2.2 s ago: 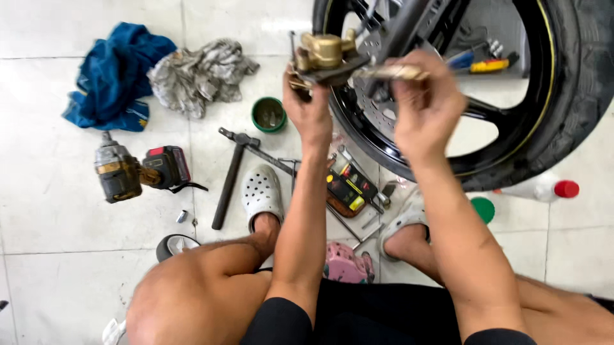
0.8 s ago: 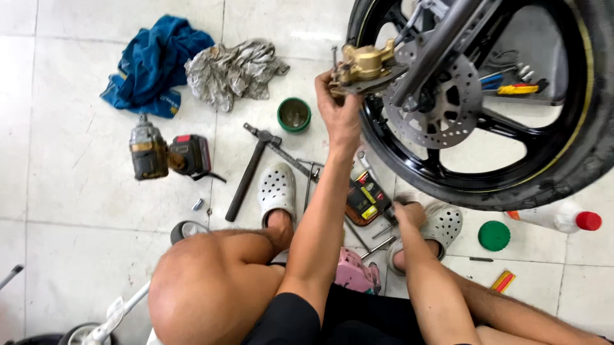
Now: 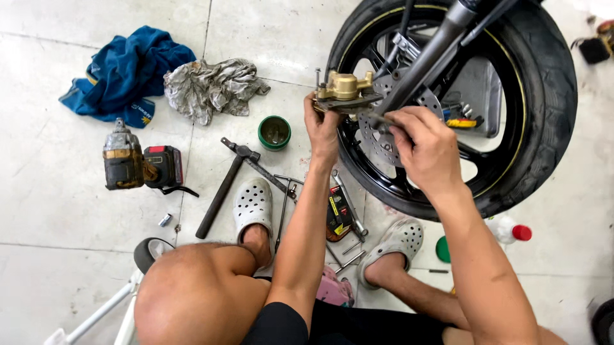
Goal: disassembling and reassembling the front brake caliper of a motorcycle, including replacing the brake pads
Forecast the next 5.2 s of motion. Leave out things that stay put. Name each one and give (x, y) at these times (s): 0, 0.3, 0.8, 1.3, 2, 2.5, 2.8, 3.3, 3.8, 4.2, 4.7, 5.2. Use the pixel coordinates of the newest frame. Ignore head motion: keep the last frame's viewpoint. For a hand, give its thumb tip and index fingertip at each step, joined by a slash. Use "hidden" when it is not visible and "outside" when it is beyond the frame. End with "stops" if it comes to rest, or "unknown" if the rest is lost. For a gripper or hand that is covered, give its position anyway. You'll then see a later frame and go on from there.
gold brake caliper: (343, 93) (346, 92) (346, 92) (346, 92) (352, 92) (358, 88) (360, 87) (355, 81) (351, 78) (357, 76) (339, 55) (334, 38)
gold-backed brake pad: (382, 119) (374, 113) (349, 118) (370, 114) (359, 113) (345, 113) (367, 119) (341, 103) (326, 89) (338, 83) (310, 47) (316, 11)
long T-handle socket wrench: (332, 254) (332, 254) (332, 254) (332, 254) (332, 254) (332, 254) (332, 254) (342, 247) (349, 249) (358, 220) (470, 170) (435, 99)
left hand: (337, 109)/(326, 93) (338, 111)/(326, 91) (337, 113)/(324, 89) (339, 111)/(325, 87) (367, 134)/(325, 78) (370, 118)/(325, 83) (381, 125)/(327, 82) (368, 109)/(298, 76) (349, 92)/(317, 64) (368, 91)/(330, 53) (328, 65)/(328, 24) (312, 27)/(329, 19)
right hand: (390, 127)/(388, 118) (387, 121)/(380, 116) (357, 114)/(352, 116) (371, 116)/(379, 118) (362, 110)/(372, 109) (376, 134)/(378, 126) (345, 258)/(345, 259) (347, 259)/(351, 252) (359, 264)/(361, 255) (376, 238)/(375, 231) (503, 227)/(496, 220) (494, 164)/(492, 158)

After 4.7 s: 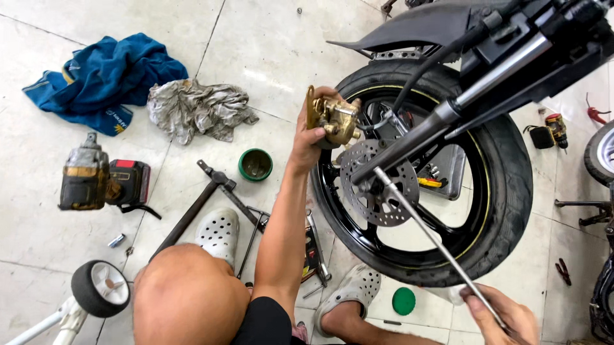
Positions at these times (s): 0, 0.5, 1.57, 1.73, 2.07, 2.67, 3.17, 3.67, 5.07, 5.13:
gold brake caliper: (337, 121) (335, 105) (332, 106) (333, 107) (333, 112) (339, 120) (334, 123) (339, 129) stops
gold-backed brake pad: (311, 107) (323, 78) (320, 79) (321, 80) (321, 85) (329, 92) (320, 94) (327, 100) (319, 101) (320, 100)
long T-handle socket wrench: (439, 247) (418, 180) (417, 168) (411, 163) (427, 176) (430, 168) (445, 139) (436, 190) (429, 163) (431, 157)
left hand: (326, 129)/(331, 89) (317, 93)/(333, 86) (321, 94)/(331, 82) (324, 98)/(329, 89) (325, 103)/(332, 93) (331, 109)/(335, 99) (326, 109)/(331, 101) (331, 112)/(337, 107) (316, 101)/(328, 109) (315, 101)/(327, 109)
right hand: (461, 301)/(455, 292) (460, 245)/(459, 238) (482, 231)/(488, 223) (479, 230)/(487, 216) (498, 230)/(496, 220) (565, 222)/(570, 220) (564, 212)/(577, 197) (558, 256)/(562, 235) (507, 237)/(529, 198) (518, 238)/(542, 188)

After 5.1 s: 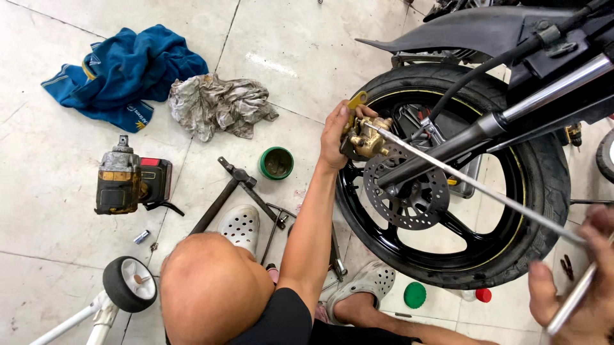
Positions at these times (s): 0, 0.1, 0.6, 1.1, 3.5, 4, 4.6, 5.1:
gold brake caliper: (368, 138) (369, 138) (365, 139) (360, 139) (360, 145) (365, 143) (366, 140) (385, 140)
gold-backed brake pad: (353, 107) (354, 107) (344, 113) (336, 116) (336, 111) (343, 109) (347, 106) (372, 106)
long T-handle socket wrench: (480, 186) (486, 183) (461, 171) (484, 151) hidden hidden (514, 173) (354, 263)
left hand: (350, 108)/(362, 116) (349, 108)/(361, 116) (335, 110)/(351, 119) (329, 113)/(345, 119) (342, 129)/(345, 129) (349, 130)/(347, 128) (351, 120)/(355, 123) (375, 109)/(387, 121)
right hand: (550, 259)/(577, 223) (566, 264)/(595, 215) (607, 186)/(573, 162) outside unknown

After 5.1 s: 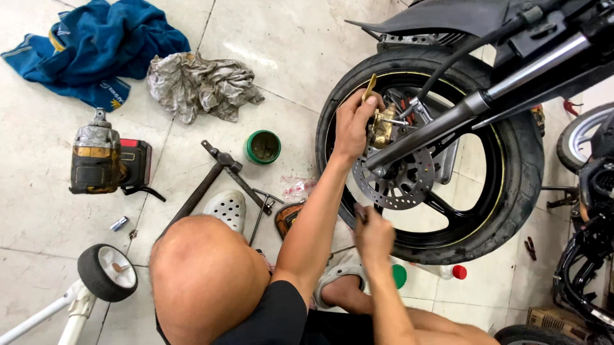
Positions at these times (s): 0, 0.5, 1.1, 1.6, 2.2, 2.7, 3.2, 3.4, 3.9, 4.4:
gold brake caliper: (382, 125) (378, 124) (367, 112) (358, 118) (366, 118) (376, 120) (362, 130) (361, 130) (365, 129) (375, 125)
gold-backed brake pad: (369, 90) (360, 87) hidden hidden hidden (329, 103) (321, 122) (320, 122) (329, 120) (332, 115)
long T-handle socket wrench: (343, 250) (265, 246) (295, 248) (329, 250) stops
left hand: (373, 94)/(384, 106) (364, 94)/(373, 105) (336, 73)/(352, 87) (318, 88)/(347, 104) (338, 101)/(346, 106) (337, 101)/(338, 116) (352, 132)/(331, 128) (350, 131)/(331, 126) (355, 133)/(339, 124) (345, 115)/(344, 114)
right hand: (363, 213)/(363, 213) (334, 204)/(345, 202) (376, 131)/(381, 127) (380, 136)/(387, 129) (381, 135)/(388, 132) (387, 140)/(396, 139) (376, 148)/(386, 146) (374, 150)/(391, 145) (380, 147)/(384, 148) (389, 142)/(388, 140)

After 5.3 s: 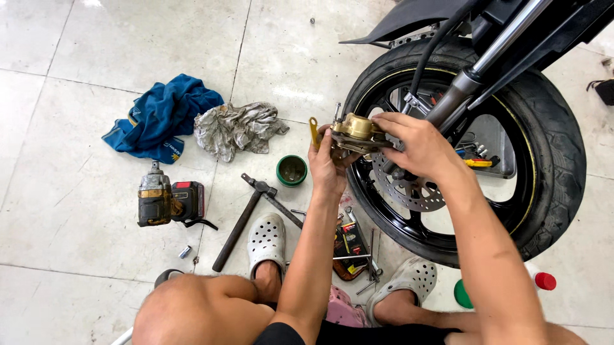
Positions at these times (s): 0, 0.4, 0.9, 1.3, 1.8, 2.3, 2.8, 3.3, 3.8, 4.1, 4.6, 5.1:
gold-backed brake pad: (315, 134) (314, 137) (312, 136) (312, 135) (310, 140) (312, 139) (316, 137) (313, 142) stops
left hand: (328, 130)/(328, 129) (329, 132)/(329, 132) (326, 132)/(326, 134) (327, 129)/(326, 134) (326, 132)/(327, 137) (325, 134)/(328, 139) (329, 128)/(333, 129) (330, 129)/(331, 135) (332, 140)/(330, 145) (331, 144)/(331, 144) (326, 141)/(328, 143) (325, 143)/(326, 141)
right hand: (380, 149)/(375, 123) (379, 147)/(374, 130) (374, 145)/(371, 124) (377, 141)/(370, 120) (379, 141)/(369, 121) (374, 141)/(368, 127) (380, 139)/(385, 125) (383, 135)/(383, 128) (381, 136)/(380, 130) (382, 137)/(384, 127) (382, 145)/(381, 144) (378, 145)/(376, 144)

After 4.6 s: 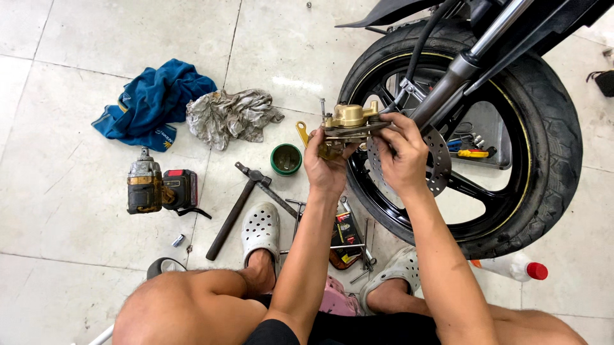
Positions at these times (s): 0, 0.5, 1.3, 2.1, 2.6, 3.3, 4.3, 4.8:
left hand: (319, 129)/(321, 131) (319, 131)/(320, 130) (320, 132)/(318, 128) (335, 135)/(322, 125) (337, 136)/(320, 125) (333, 133)/(322, 126) (346, 133)/(327, 125) (344, 133)/(324, 126)
right hand: (376, 133)/(375, 132) (372, 133)/(370, 133) (367, 139)/(367, 135) (354, 147)/(358, 136) (351, 152)/(360, 135) (369, 138)/(374, 132) (358, 155)/(363, 137) (354, 159)/(358, 137)

